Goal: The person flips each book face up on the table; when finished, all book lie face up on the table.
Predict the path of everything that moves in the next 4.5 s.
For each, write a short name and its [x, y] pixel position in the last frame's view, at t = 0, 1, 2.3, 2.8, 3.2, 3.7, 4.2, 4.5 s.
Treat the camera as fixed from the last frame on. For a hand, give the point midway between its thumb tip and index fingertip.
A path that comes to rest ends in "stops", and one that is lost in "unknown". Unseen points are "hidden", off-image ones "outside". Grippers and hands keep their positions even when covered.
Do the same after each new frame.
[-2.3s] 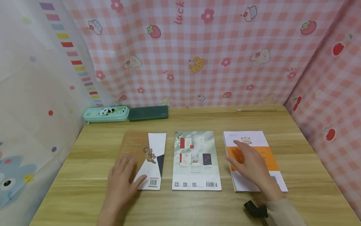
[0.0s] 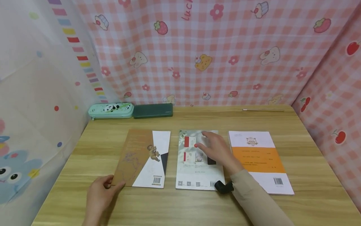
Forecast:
left hand: [122, 177] [122, 175] [119, 177] [119, 177] [119, 176] [118, 175] [116, 173] [115, 170]
right hand: [197, 137] [183, 134] [165, 136] [166, 133] stops

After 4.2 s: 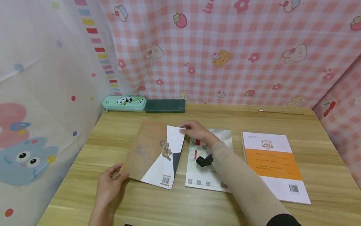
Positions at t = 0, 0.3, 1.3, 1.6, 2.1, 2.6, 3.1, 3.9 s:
brown and white Da Vinci book: [157, 153] [158, 152] [152, 143] [151, 142] [153, 146] [154, 153] [151, 148] [153, 136]
left hand: [128, 166] [127, 163] [123, 159] [123, 160] [122, 160] [126, 166] [120, 163] [126, 163]
right hand: [178, 128] [179, 129] [179, 123] [179, 122] [180, 123] [180, 130] [180, 123] [177, 107]

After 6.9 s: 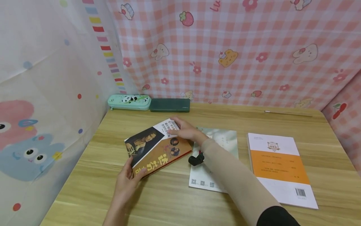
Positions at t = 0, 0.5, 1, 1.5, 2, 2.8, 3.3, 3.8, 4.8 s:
brown and white Da Vinci book: [157, 147] [158, 148] [158, 148] [159, 148] [157, 149] [159, 156] [160, 155] [161, 153] [163, 153]
left hand: [140, 160] [140, 156] [139, 144] [138, 140] [134, 150] [135, 165] [137, 169] [139, 168] [160, 154]
right hand: [168, 123] [174, 131] [181, 143] [186, 148] [187, 143] [186, 143] [192, 137] [186, 136] [195, 130]

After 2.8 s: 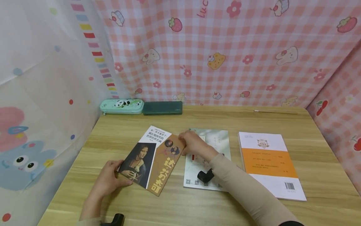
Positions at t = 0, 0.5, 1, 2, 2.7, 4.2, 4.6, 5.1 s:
left hand: [129, 168] [132, 172] [133, 171] [154, 156] [176, 158] [193, 168] stops
right hand: [179, 144] [185, 138] [179, 137] [188, 131] [207, 132] [221, 137] [223, 130] [227, 131]

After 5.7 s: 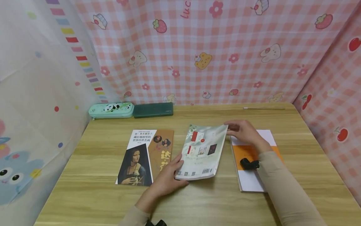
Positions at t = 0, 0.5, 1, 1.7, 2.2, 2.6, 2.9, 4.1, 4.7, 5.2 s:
white magazine with pale green back cover: [202, 152] [204, 148] [207, 139] [203, 133] [198, 139] [198, 145] [197, 146] [197, 150] [196, 150] [193, 150]
left hand: [185, 167] [183, 165] [180, 159] [176, 156] [175, 158] [174, 159] [173, 160] [167, 143] [170, 141] [167, 146]
right hand: [222, 127] [224, 122] [230, 116] [228, 109] [221, 112] [218, 116] [213, 121] [217, 140] [222, 151] [224, 144]

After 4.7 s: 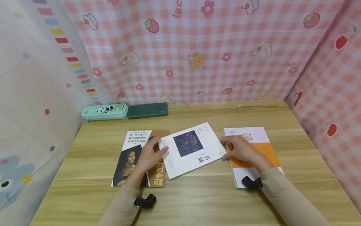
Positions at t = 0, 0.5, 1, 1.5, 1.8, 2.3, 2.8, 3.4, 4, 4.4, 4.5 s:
white magazine with pale green back cover: [192, 149] [189, 149] [189, 151] [192, 152] [195, 153] [198, 156] stops
left hand: [165, 141] [163, 146] [166, 150] [175, 161] [177, 166] [178, 168] [181, 160] [193, 159] [208, 162] [216, 163] [217, 164]
right hand: [217, 150] [219, 143] [214, 131] [209, 137] [207, 134] [207, 137] [211, 136] [222, 127] [231, 129] [237, 129] [239, 129]

